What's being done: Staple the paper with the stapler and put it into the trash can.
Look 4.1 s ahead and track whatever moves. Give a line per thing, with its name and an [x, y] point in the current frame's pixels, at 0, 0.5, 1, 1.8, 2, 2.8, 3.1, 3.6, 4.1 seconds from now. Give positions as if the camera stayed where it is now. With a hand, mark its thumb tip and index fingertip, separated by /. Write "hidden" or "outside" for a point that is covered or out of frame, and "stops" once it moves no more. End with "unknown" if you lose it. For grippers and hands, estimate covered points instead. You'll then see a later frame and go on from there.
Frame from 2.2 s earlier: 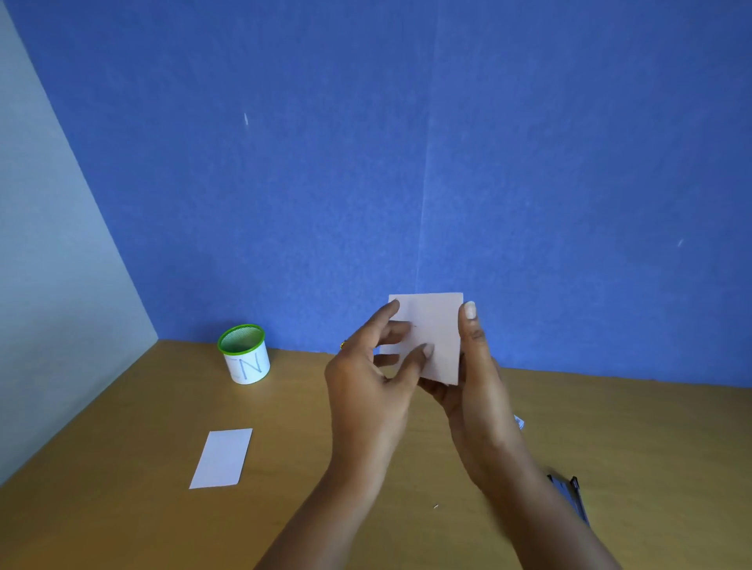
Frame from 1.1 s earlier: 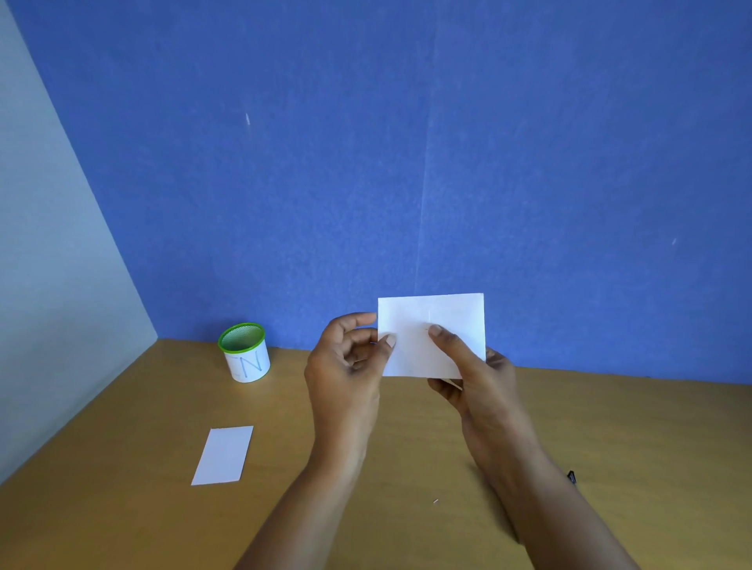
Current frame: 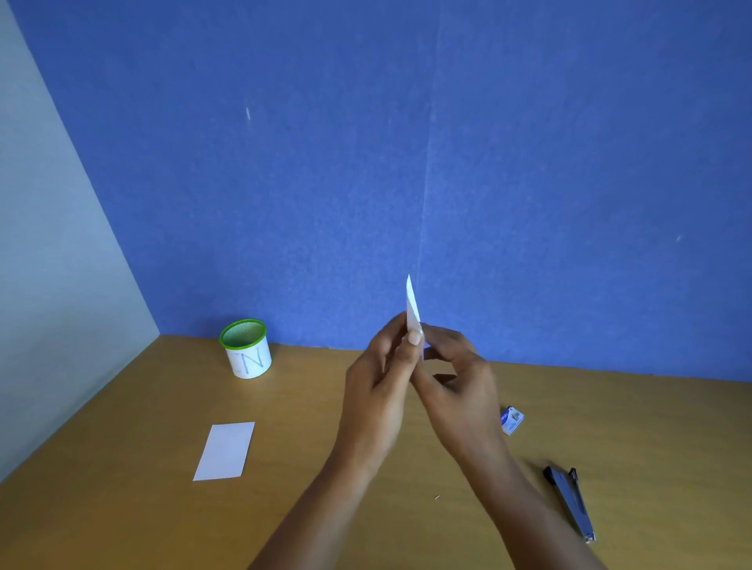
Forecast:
white paper: [415, 320] [364, 350] [303, 366] [244, 317] [242, 324] [242, 337] [239, 335] [242, 338] [249, 335]
left hand: [421, 333]/[439, 325] [365, 344]/[380, 345] [306, 362]/[307, 355] [220, 368]/[219, 367] [230, 393]/[218, 378] [226, 365]/[221, 384] [225, 366]/[220, 384] [226, 368]/[220, 384] [227, 381]/[219, 376]
right hand: [397, 350]/[397, 330] [384, 356]/[395, 322] [314, 356]/[321, 337] [266, 302]/[247, 306] [260, 308]/[242, 312] [250, 335]/[244, 327] [250, 332]/[240, 317] [252, 325]/[251, 322] [257, 337]/[256, 323]

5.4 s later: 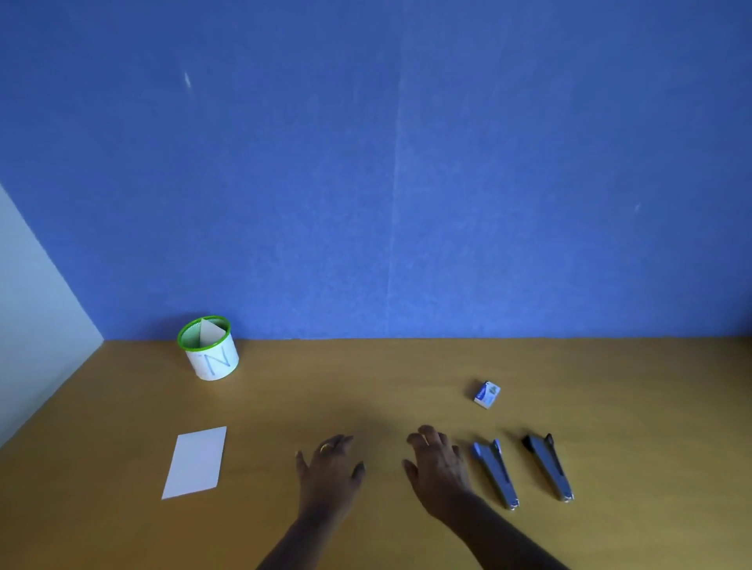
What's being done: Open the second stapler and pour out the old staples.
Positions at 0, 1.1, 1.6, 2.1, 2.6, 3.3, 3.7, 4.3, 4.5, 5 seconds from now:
metal stapler with black tips: [550, 467] [550, 445] [482, 428] [428, 452] [410, 457] [404, 458] [406, 446] [427, 432] [437, 458] [422, 471]
left hand: [362, 455]/[354, 427] [475, 462]/[465, 449] [473, 443]/[482, 444] [406, 427]/[429, 443] [387, 416]/[410, 447] [357, 419]/[381, 438] [324, 419]/[370, 426] [381, 435]/[387, 442] [406, 448]/[416, 460] [410, 438]/[432, 452]
right hand: [403, 454]/[404, 432] [545, 454]/[526, 426] [479, 437]/[460, 392] [416, 424]/[425, 393] [396, 421]/[403, 413] [399, 411]/[407, 404] [437, 406]/[437, 399] [474, 398]/[463, 385] [467, 393]/[462, 385] [435, 393]/[425, 389]

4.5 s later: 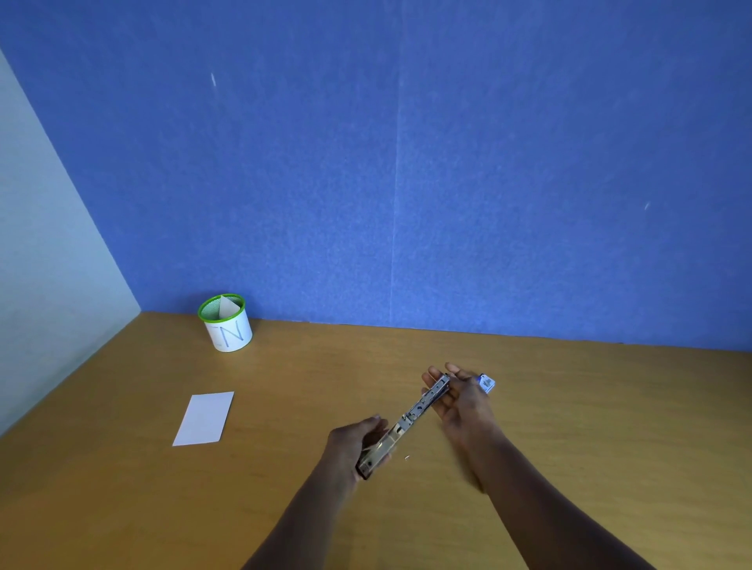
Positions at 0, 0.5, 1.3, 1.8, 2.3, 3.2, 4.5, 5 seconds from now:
metal stapler with black tips: [403, 425] [387, 435] [379, 422] [376, 419] [367, 405] [383, 387] [386, 397] [385, 403]
left hand: [383, 420]/[392, 432] [388, 411]/[407, 426] [381, 396]/[400, 411] [379, 392]/[391, 409] [368, 381]/[381, 395] [378, 380]/[380, 377] [384, 386]/[386, 381] [380, 390]/[383, 390]
right hand: [449, 376]/[443, 367] [416, 373]/[408, 369] [396, 380]/[393, 368] [383, 390]/[383, 382] [371, 390]/[379, 401] [391, 407]/[383, 381] [402, 396]/[390, 391] [405, 397]/[391, 395]

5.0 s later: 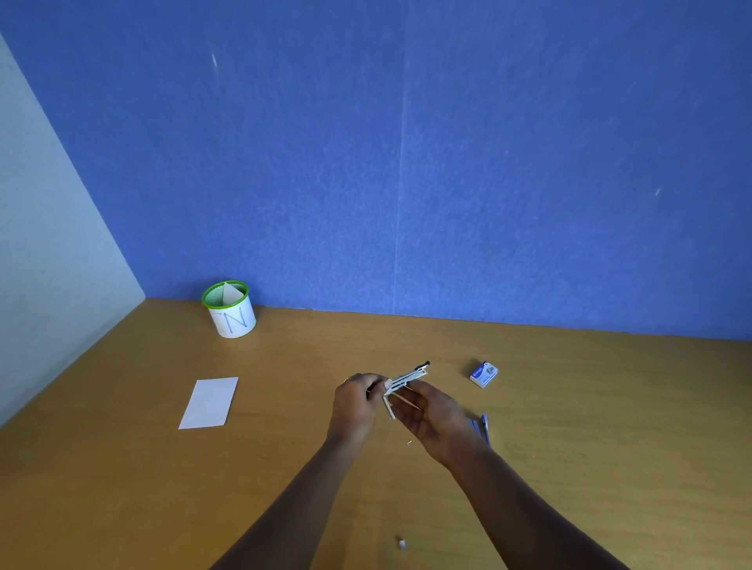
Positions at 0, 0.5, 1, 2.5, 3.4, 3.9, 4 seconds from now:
metal stapler with black tips: [388, 389] [367, 430] [352, 478] [325, 499] [331, 486] stops
left hand: [383, 376]/[386, 376] [378, 411]/[387, 422] [358, 450]/[365, 466] [324, 469]/[337, 480] [329, 458]/[341, 467] [331, 453]/[344, 463] [331, 452]/[344, 462]
right hand: [408, 383]/[395, 381] [405, 425]/[402, 421] [413, 507]/[396, 504] [413, 455]/[410, 447] [408, 440]/[412, 439] [411, 437]/[415, 444] [413, 432]/[414, 442]

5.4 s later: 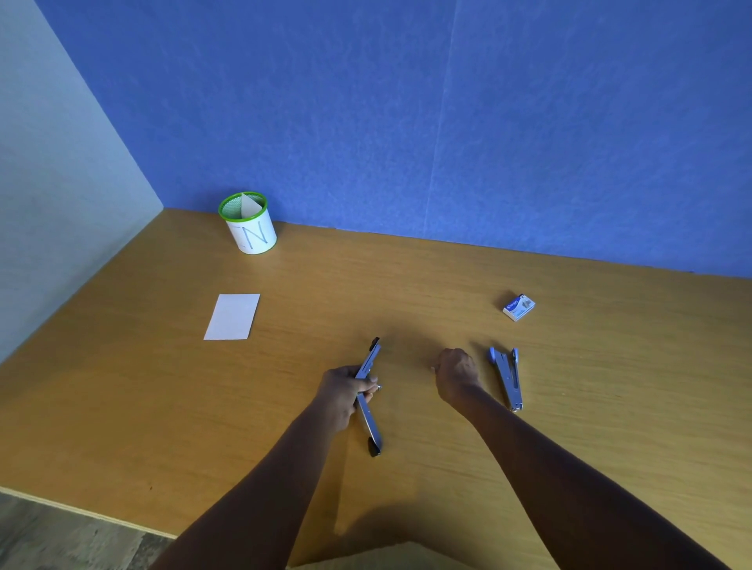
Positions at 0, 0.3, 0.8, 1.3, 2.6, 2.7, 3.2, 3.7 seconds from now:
metal stapler with black tips: [361, 393] [363, 391] [362, 379] [359, 379] [337, 373] [334, 371] [338, 362] [343, 356]
left hand: [376, 385]/[374, 378] [369, 377]/[376, 377] [360, 361]/[377, 370] [355, 358]/[372, 364] [346, 367]/[345, 362] [341, 364]/[338, 361] [336, 359]/[324, 352] [321, 323]/[312, 329]
right hand: [436, 362]/[440, 360] [440, 349]/[437, 356] [419, 349]/[416, 346] [367, 370]/[370, 365] [366, 360]/[364, 363] [372, 362]/[370, 365] [359, 364]/[356, 360] [337, 333]/[337, 333]

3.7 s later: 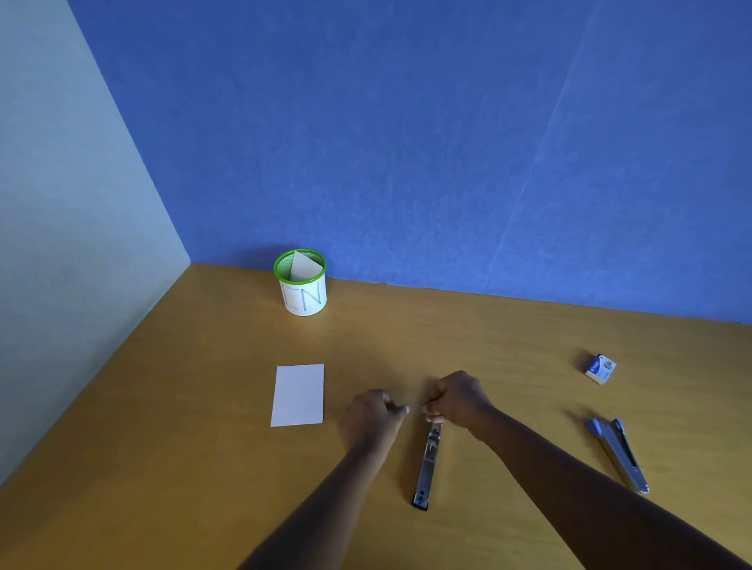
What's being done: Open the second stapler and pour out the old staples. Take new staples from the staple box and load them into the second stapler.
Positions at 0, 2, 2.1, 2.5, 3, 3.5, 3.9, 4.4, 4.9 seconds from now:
small blue and white staple box: [600, 369] [600, 369] [600, 369] [600, 369] [600, 369] [600, 369] [600, 369] [600, 369] [586, 386]
right hand: [429, 411]/[429, 411] [308, 258]/[303, 259] [304, 258]/[300, 261] [333, 292]/[330, 295] [400, 370]/[394, 370] [484, 429]/[477, 431] [572, 415]/[564, 419] [593, 383]/[584, 355] [593, 385]/[579, 370]

